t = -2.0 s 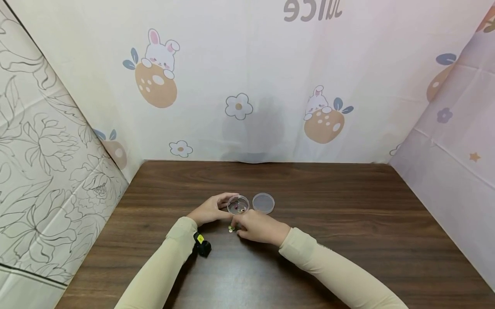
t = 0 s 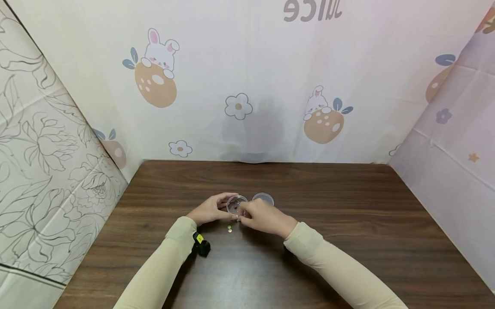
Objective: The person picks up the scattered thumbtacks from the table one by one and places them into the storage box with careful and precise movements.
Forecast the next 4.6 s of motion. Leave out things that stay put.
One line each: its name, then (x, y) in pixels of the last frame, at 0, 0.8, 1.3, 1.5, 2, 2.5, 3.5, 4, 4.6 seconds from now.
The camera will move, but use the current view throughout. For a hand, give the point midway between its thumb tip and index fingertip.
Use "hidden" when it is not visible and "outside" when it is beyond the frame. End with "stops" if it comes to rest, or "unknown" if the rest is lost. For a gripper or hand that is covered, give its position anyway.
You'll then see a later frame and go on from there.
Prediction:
right hand: (247, 219) (250, 208) (249, 208) (248, 208) (247, 208) (248, 211) (238, 234) unknown

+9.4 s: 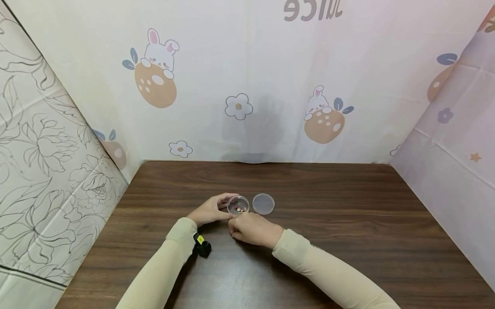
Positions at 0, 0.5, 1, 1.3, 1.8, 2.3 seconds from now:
right hand: (241, 237) (242, 228) (247, 213) (248, 208) stops

